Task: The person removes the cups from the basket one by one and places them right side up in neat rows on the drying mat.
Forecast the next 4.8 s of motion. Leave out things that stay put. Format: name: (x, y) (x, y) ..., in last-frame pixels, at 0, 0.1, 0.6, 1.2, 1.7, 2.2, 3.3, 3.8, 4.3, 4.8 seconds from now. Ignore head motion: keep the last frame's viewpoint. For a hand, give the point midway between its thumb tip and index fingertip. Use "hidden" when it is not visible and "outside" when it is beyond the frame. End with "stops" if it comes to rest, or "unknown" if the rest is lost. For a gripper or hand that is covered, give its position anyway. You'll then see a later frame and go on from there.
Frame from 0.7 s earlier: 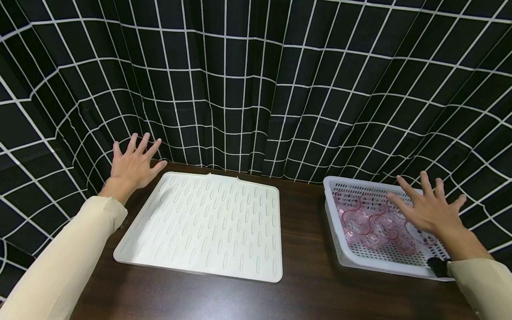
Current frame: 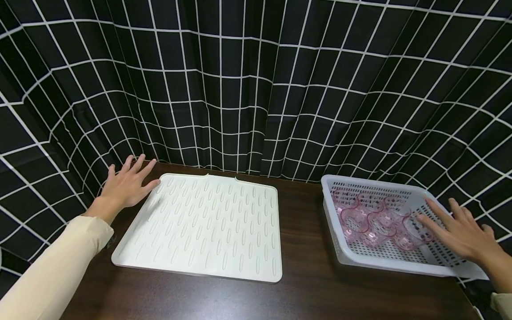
white plastic basket: (389, 226) (389, 226) (389, 226) (388, 225) (379, 223) (366, 218) (340, 213) (337, 213) (341, 213) (341, 213)
left hand: (162, 170) (162, 173) (167, 193) (172, 209) (171, 212) unknown
right hand: (435, 206) (440, 210) (444, 226) (447, 229) (443, 228) (428, 225) (399, 219) (393, 219) (372, 206) (366, 202)

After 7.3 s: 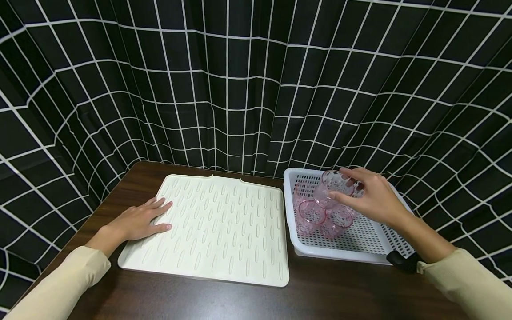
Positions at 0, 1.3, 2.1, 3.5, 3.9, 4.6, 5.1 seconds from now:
clear pink cup: (334, 188) (261, 236) (258, 242) stops
clear pink cup: (355, 203) (355, 203) (355, 203) (355, 203) (355, 202) (354, 200) (356, 175)
right hand: (340, 183) (263, 231) (263, 228) (356, 190) (359, 198) (362, 192) (366, 167)

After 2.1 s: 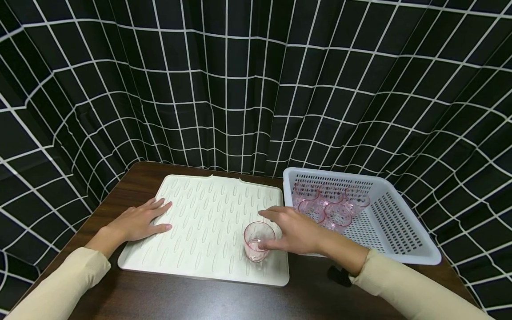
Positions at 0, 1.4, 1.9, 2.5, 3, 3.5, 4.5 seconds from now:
clear pink cup: (355, 201) (355, 201) (354, 201) (353, 199) (355, 174) (336, 166) (279, 174)
right hand: (263, 228) (355, 189) (358, 197) (361, 191) (365, 166) (345, 158) (287, 164)

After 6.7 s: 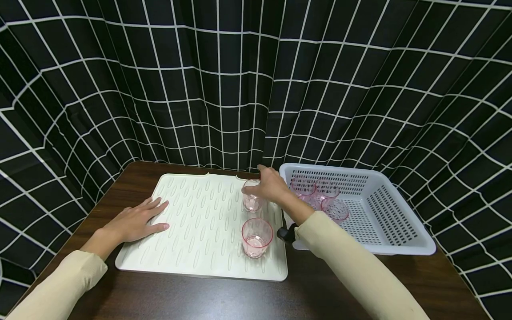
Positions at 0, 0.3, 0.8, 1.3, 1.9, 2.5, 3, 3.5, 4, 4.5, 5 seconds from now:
clear pink cup: (335, 211) (335, 211) (335, 211) (335, 211) (335, 211) (332, 217) (334, 212) (336, 194) (326, 183) (302, 176) (261, 181)
right hand: (256, 177) (259, 164) (306, 176) (332, 194) (341, 205) (336, 213) (336, 209) (339, 187) (331, 173) (308, 167) (265, 174)

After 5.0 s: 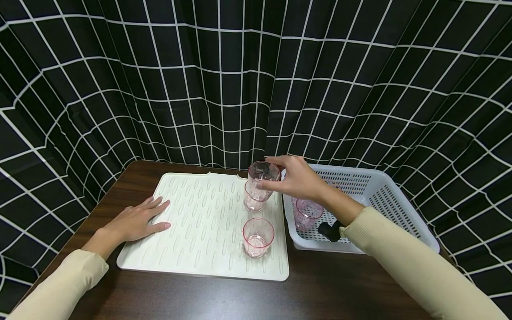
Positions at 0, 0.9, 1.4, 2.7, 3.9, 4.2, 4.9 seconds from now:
clear pink cup: (262, 180) (221, 218) (216, 231) stops
right hand: (266, 174) (223, 211) (218, 225) (296, 171) (331, 188) (331, 189) (335, 178)

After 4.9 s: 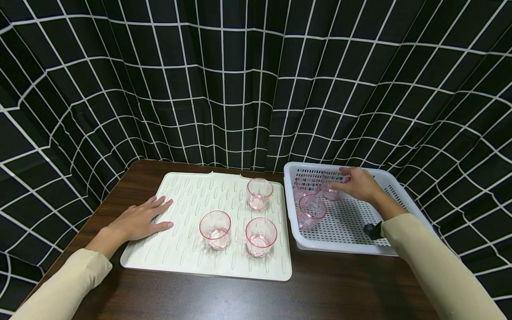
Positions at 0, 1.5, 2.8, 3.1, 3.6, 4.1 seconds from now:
clear pink cup: (334, 185) (290, 160) (229, 179) (225, 186) (224, 191) (224, 190)
right hand: (338, 178) (294, 152) (233, 173) (229, 180) stops

